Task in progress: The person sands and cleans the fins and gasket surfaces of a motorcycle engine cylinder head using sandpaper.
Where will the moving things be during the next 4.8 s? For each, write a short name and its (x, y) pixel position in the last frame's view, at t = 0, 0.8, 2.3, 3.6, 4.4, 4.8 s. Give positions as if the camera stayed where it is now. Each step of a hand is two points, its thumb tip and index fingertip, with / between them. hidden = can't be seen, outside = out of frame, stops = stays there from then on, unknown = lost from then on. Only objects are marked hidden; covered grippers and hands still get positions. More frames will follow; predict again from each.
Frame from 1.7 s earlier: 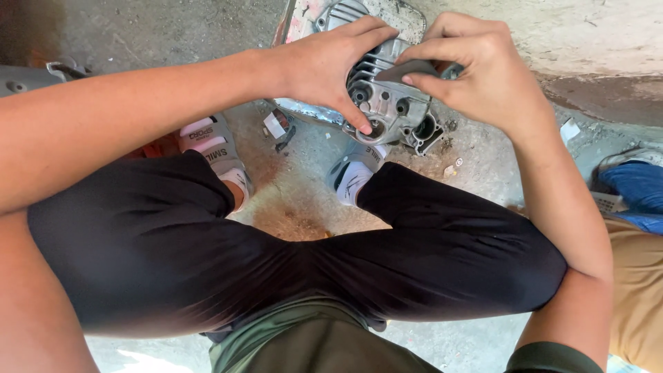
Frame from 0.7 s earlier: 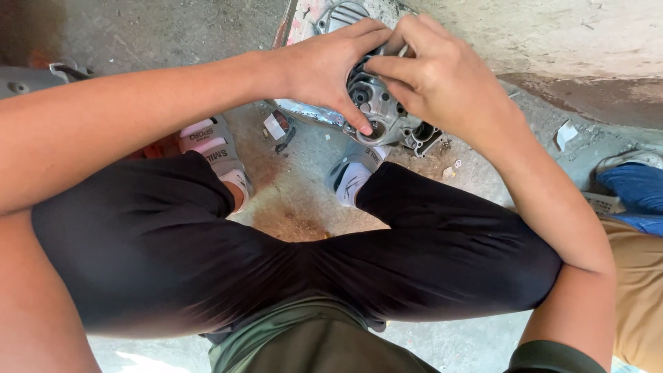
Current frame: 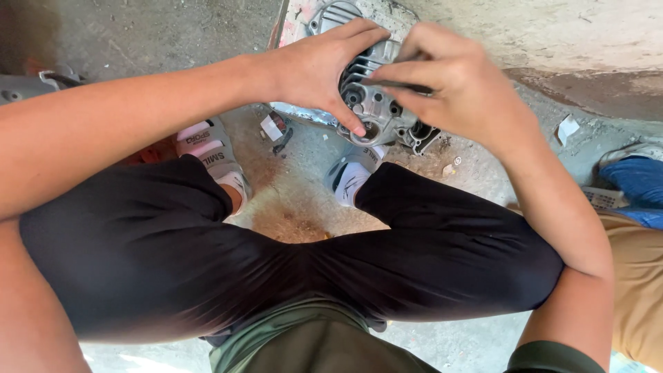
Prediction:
folded dark gray sandpaper: (399, 85) (385, 80) (422, 65) (418, 60) (413, 66) (412, 66)
right hand: (393, 93)/(374, 74) (393, 93)/(371, 76) (421, 84)/(402, 54) (409, 73)/(406, 45) (407, 83)/(395, 53) (407, 85)/(391, 55)

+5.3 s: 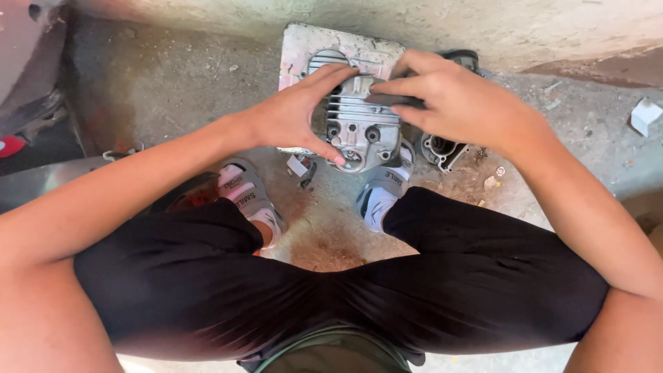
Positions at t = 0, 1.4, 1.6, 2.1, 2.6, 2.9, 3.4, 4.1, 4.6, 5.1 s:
silver finned cylinder head cover: (363, 120) (367, 126) (370, 125) (371, 120) (375, 103) (380, 108) (384, 110) (373, 114) (362, 108) (362, 107)
folded dark gray sandpaper: (394, 100) (404, 127) (401, 126) (399, 123) (406, 110) (434, 91) (448, 93) (447, 95) (439, 90) (434, 85)
left hand: (339, 165)/(356, 66) (342, 172)/(392, 84) (346, 172)/(396, 80) (353, 168)/(394, 71) (367, 156)/(390, 41) (348, 143)/(386, 51) (369, 129)/(381, 61) (332, 149)/(369, 95) (304, 124)/(347, 96) (335, 115)/(349, 90)
right hand: (394, 117)/(369, 95) (388, 137)/(379, 126) (386, 137)/(377, 126) (389, 133)/(381, 122) (397, 120)/(386, 111) (423, 90)/(414, 69) (418, 107)/(423, 70) (409, 111)/(420, 77) (400, 106)/(410, 77) (405, 102)/(411, 76)

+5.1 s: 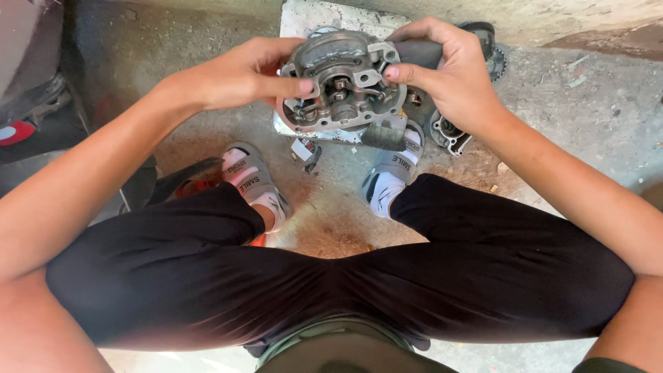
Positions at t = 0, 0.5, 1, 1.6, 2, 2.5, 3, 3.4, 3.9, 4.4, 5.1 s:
silver finned cylinder head cover: (341, 82) (345, 78) (359, 56) (357, 63) (367, 85) (370, 78) (364, 86) (362, 88) (361, 88) (355, 90) (349, 91)
folded dark gray sandpaper: (417, 54) (428, 48) (450, 26) (437, 55) (433, 79) (408, 99) (422, 101) (434, 87) (427, 78) (380, 79) (367, 78)
left hand: (309, 91)/(327, 64) (326, 52)/(330, 59) (330, 39)/(336, 29) (335, 91)/(335, 36) (343, 102)/(345, 67) (337, 129)/(355, 92) (337, 135)/(347, 50) (338, 137)/(343, 47) (340, 138)/(339, 42) (331, 139)/(342, 40) (335, 142)/(335, 44)
right hand: (386, 74)/(392, 45) (400, 54)/(400, 36) (411, 47)/(422, 14) (402, 83)/(415, 41) (426, 85)/(417, 68) (409, 109)/(402, 101) (412, 108)/(405, 98) (424, 93)/(411, 88) (429, 82)/(420, 65) (377, 96)/(374, 67) (386, 96)/(345, 101)

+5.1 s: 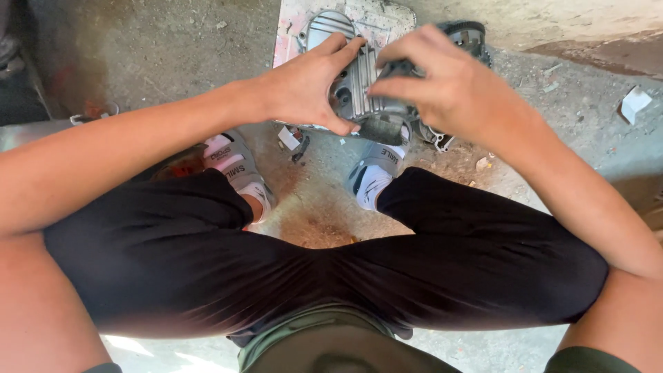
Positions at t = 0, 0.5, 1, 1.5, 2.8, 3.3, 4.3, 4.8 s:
folded dark gray sandpaper: (399, 73) (440, 33) (429, 91) (429, 93) (443, 65) (415, 67) (391, 94) (382, 102)
left hand: (349, 133)/(357, 32) (352, 140)/(352, 51) (349, 132)/(345, 37) (340, 126)/(357, 26) (348, 132)/(362, 27) (343, 133)/(357, 28) (339, 133)/(347, 35) (339, 133)/(348, 35)
right hand: (413, 92)/(376, 93) (438, 24)/(431, 18) (424, 53)/(400, 68) (433, 61)/(408, 62) (452, 50)/(428, 55) (407, 83)/(419, 32) (395, 90)/(387, 78) (402, 94)/(377, 96)

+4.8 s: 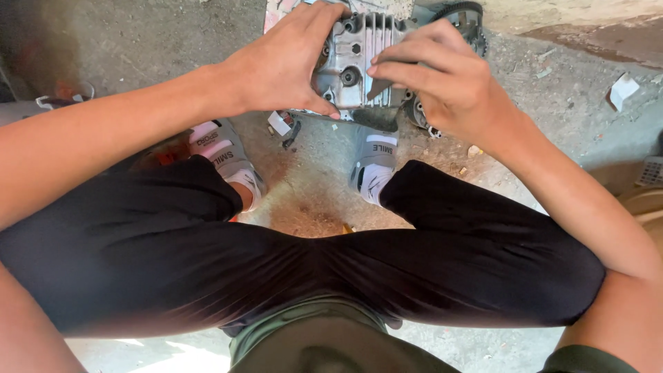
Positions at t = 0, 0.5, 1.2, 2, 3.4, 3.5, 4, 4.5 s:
folded dark gray sandpaper: (379, 87) (381, 84) (374, 58) (374, 64) (403, 49) (404, 50) (407, 37) (410, 34)
left hand: (332, 119)/(343, 10) (332, 120)/(341, 9) (331, 118)/(341, 8) (332, 118)/(343, 4) (332, 115)/(362, 19) stops
right hand: (400, 78)/(374, 80) (387, 85)/(361, 88) (373, 70)/(356, 61) (372, 80)/(357, 68) (391, 51)/(379, 33) (389, 54)/(381, 29) (408, 49)/(412, 14) (402, 54)/(408, 16)

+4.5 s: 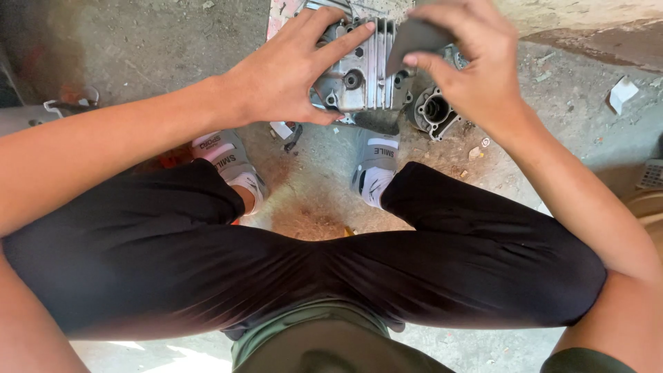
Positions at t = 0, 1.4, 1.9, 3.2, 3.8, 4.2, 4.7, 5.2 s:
folded dark gray sandpaper: (414, 41) (391, 54) (389, 69) (382, 87) (391, 61) (394, 72) (423, 23) (393, 71)
left hand: (336, 118)/(370, 25) (319, 119)/(371, 27) (320, 117)/(371, 25) (321, 122)/(372, 23) stops
right hand: (407, 61)/(413, 24) (401, 58)/(394, 45) (395, 76)/(395, 42) (368, 109)/(367, 67) (380, 84)/(379, 49) (377, 90)/(375, 59) (410, 38)/(416, 10) (376, 85)/(376, 51)

